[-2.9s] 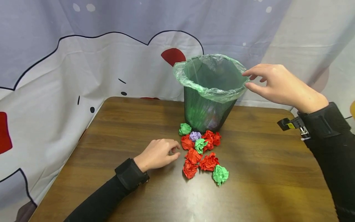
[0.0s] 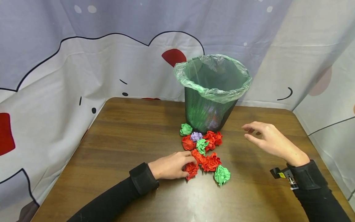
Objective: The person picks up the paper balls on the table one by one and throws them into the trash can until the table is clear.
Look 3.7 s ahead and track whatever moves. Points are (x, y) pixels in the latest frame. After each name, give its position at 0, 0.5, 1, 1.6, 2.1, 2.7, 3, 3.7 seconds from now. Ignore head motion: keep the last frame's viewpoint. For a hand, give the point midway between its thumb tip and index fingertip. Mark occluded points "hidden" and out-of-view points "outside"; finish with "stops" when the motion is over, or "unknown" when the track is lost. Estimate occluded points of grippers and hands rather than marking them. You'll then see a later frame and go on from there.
red paper ball: (191, 170) (189, 166) (188, 162) (185, 150) (192, 135) (197, 95) (198, 79) (202, 54)
left hand: (191, 168) (188, 164) (186, 159) (187, 153) (189, 133) (193, 94) (194, 78) (197, 54)

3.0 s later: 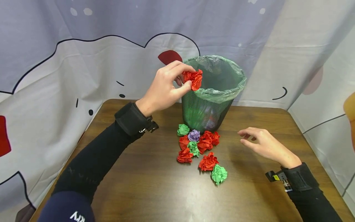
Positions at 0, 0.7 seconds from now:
red paper ball: (193, 79) (196, 55)
left hand: (189, 79) (192, 55)

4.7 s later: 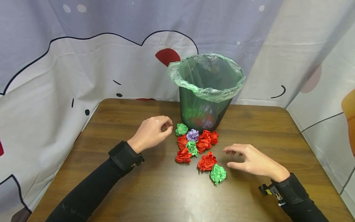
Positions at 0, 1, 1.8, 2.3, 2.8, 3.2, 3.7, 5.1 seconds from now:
green paper ball: (218, 175) (217, 175) (220, 170) (224, 162) (225, 145) (228, 127) (235, 98) hidden
left hand: (170, 127) (170, 130) (169, 131) (168, 133) (169, 135) (169, 137) (168, 138) (168, 141)
right hand: (222, 157) (213, 167) (217, 163) (222, 157) (225, 141) (227, 124) (235, 95) (225, 61)

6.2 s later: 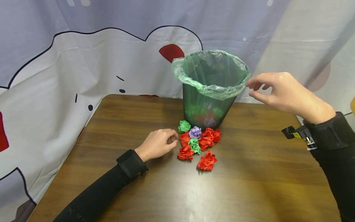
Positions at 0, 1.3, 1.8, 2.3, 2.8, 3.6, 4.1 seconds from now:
red paper ball: (186, 153) (186, 153) (187, 153) (186, 154) (184, 152) (184, 139) (184, 116)
left hand: (175, 140) (183, 147) (185, 151) (185, 152) (183, 151) (183, 137) (183, 116)
right hand: (245, 92) (236, 124) (235, 130) (234, 132) (235, 134) (234, 136) (234, 137)

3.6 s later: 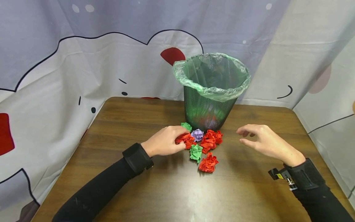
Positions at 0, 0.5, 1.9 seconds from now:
red paper ball: (185, 141) (185, 118) (194, 61)
left hand: (184, 138) (184, 117) (194, 62)

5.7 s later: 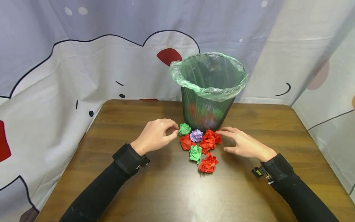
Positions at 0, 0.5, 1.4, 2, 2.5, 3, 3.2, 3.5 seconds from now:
red paper ball: (214, 136) (214, 138) (222, 140) (232, 128) (235, 115) (239, 90) (237, 80) (232, 69)
left hand: (175, 131) (175, 135) (176, 137) (177, 139) (178, 141) (179, 144) stops
right hand: (217, 140) (213, 139) (221, 140) (231, 130) (234, 117) (238, 94) (236, 83) (231, 70)

